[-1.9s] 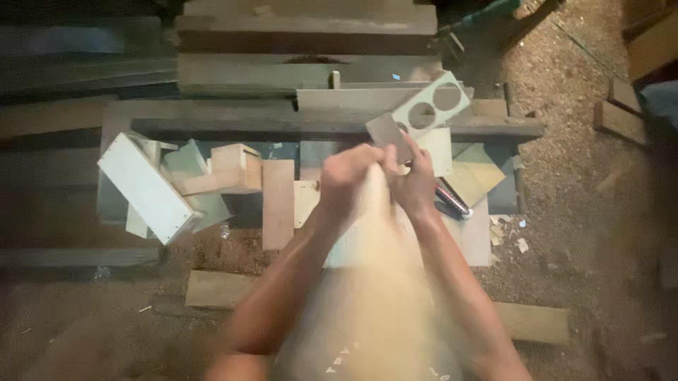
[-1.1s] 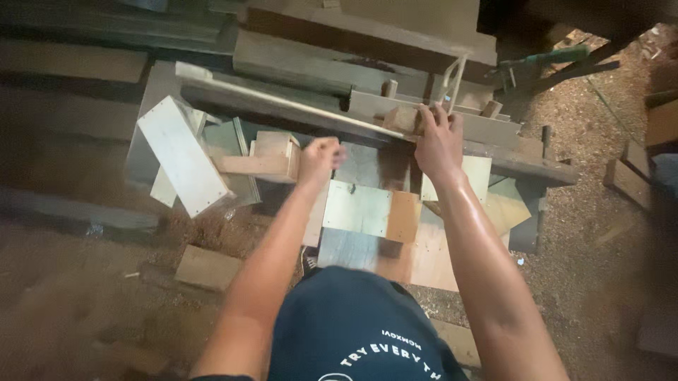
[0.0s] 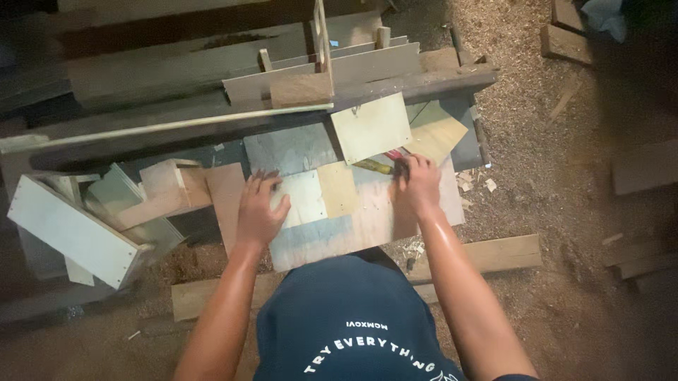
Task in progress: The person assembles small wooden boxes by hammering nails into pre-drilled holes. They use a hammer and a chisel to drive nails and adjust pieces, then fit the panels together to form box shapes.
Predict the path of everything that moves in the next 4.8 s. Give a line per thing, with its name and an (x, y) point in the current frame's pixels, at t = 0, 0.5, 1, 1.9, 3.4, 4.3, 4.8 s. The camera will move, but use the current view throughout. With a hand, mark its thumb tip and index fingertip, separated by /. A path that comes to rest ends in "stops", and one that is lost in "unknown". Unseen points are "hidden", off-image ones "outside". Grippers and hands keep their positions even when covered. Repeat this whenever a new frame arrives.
red claw hammer: (400, 159) (403, 164) (411, 166) (460, 185) (360, 169) (356, 159) (355, 154)
shallow pale yellow wooden box: (371, 127) (371, 127) (371, 127) (414, 143) (426, 149) stops
nailed plywood panel assembly: (291, 199) (293, 202) (289, 203) (293, 199) (314, 170) (311, 170) (309, 165)
left hand: (288, 196)/(278, 180) (288, 193)/(277, 180) (299, 238)/(282, 174) (301, 226)/(286, 170) (334, 202)/(311, 140) (326, 201)/(309, 144) (329, 195)/(314, 137)
right hand: (402, 176)/(404, 159) (394, 178)/(398, 161) (396, 169)/(409, 159) (461, 208)/(471, 206) (365, 187)/(361, 190) (363, 175)/(363, 193) (362, 173)/(361, 190)

